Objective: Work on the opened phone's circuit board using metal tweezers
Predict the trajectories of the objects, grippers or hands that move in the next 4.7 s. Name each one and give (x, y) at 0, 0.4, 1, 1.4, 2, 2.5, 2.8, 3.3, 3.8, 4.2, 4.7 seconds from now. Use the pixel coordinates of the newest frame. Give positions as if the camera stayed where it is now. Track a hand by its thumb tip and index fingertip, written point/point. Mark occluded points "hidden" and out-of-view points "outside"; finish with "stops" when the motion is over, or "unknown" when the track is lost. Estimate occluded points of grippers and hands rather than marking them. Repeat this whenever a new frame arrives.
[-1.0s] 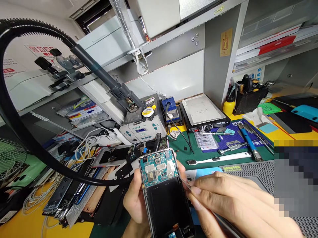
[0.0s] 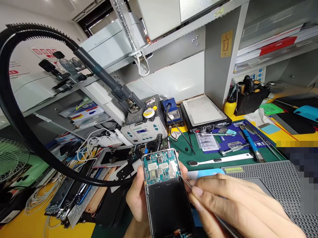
opened smartphone with exposed circuit board: (168, 196) (168, 196) (169, 198) (169, 197) (168, 196) (168, 196) (171, 199) (174, 200) (173, 201) (176, 203) (189, 201)
metal tweezers: (220, 218) (222, 210) (226, 205) (226, 205) (243, 196) (240, 178) (238, 178) (240, 178) (244, 176) (239, 165) (258, 157)
left hand: (143, 164)/(175, 157) (145, 160)/(175, 159) (147, 169)/(180, 158) (148, 168)/(178, 157) (148, 171)/(181, 163) (148, 169)/(193, 181) (147, 170)/(197, 183) (155, 177)/(194, 183) (158, 187)/(192, 168) (157, 180)/(194, 178) (172, 183)/(199, 167)
right hand: (182, 203)/(183, 210) (198, 191)/(197, 197) (188, 194)/(183, 197) (167, 205)/(172, 196) (203, 182)/(207, 192) (200, 171)/(199, 168) (197, 176)/(199, 176) (197, 172)/(194, 172) (197, 170)/(197, 183) (202, 159)/(203, 177) (202, 157)/(207, 169)

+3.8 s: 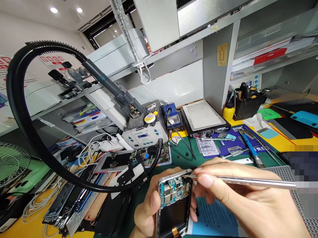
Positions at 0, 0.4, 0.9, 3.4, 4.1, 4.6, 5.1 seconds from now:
opened smartphone with exposed circuit board: (174, 206) (177, 208) (189, 206) hidden hidden (174, 205) (181, 204)
metal tweezers: (238, 180) (236, 170) (252, 162) hidden hidden (255, 174) (256, 188)
left hand: (159, 192)/(192, 173) (158, 185)/(194, 183) (172, 187)/(199, 172) unknown
right hand: (195, 174)/(196, 187) (200, 164)/(202, 182) (200, 162)/(206, 174) unknown

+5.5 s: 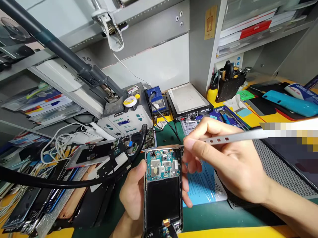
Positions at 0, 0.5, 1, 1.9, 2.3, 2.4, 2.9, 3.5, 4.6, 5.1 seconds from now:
opened smartphone with exposed circuit board: (163, 192) (164, 192) (167, 194) (170, 195) (164, 194) (164, 195) (166, 193) (168, 193) (169, 194) (167, 193)
metal tweezers: (234, 138) (239, 124) (228, 118) (222, 116) (264, 131) (243, 144) (264, 142) (266, 134) (262, 132) (270, 132)
left hand: (143, 161)/(185, 167) (150, 154)/(188, 164) (152, 155)/(189, 169) (161, 157)/(192, 174) (149, 176)/(184, 157) (147, 183)/(180, 157) (142, 192)/(178, 157) (144, 193)/(178, 159) (148, 194)/(183, 160) (149, 182)/(185, 159)
right hand: (184, 140)/(194, 153) (185, 137)/(194, 146) (187, 138)/(196, 143) (189, 138)/(199, 145) (192, 148)/(204, 161) (192, 150)/(205, 168) (196, 157)/(209, 169) (196, 153)/(205, 166) (198, 155)/(212, 165) (191, 158)/(205, 162)

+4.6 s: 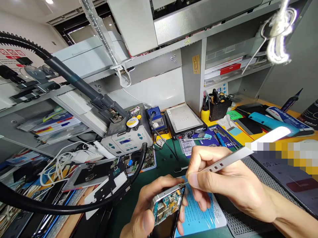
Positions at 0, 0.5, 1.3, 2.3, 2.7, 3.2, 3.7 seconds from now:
opened smartphone with exposed circuit board: (166, 215) (165, 214) (167, 214) (160, 211) (153, 215) (153, 215) (152, 197)
metal tweezers: (231, 159) (236, 159) (223, 168) (219, 155) (210, 155) (208, 154) (212, 150)
left hand: (148, 214)/(178, 181) (149, 203)/(180, 180) (154, 200)/(178, 175) (142, 172)/(184, 190) (139, 167)/(178, 189) (140, 166)/(178, 189) (145, 160)/(157, 160)
right hand: (188, 177)/(200, 186) (183, 179)/(195, 183) (178, 188)/(183, 189) (179, 168)/(185, 171) (179, 161)/(180, 167) (180, 168)/(181, 166) (174, 156)/(172, 162)

